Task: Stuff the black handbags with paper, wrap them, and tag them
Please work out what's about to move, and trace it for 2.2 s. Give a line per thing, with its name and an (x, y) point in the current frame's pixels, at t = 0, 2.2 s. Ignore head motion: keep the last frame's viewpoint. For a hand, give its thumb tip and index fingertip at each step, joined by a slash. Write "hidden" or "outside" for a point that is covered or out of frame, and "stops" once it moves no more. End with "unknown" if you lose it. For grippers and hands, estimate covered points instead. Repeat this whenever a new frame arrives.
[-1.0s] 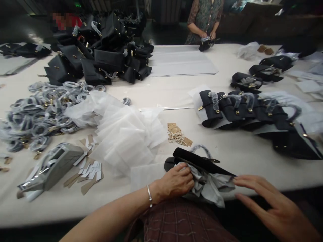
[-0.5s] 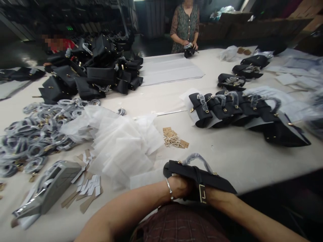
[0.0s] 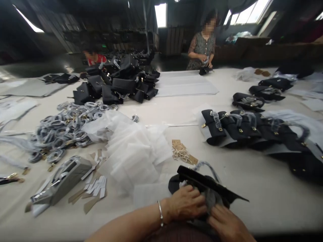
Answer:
left hand: (202, 209)/(199, 208) (191, 201)/(189, 197)

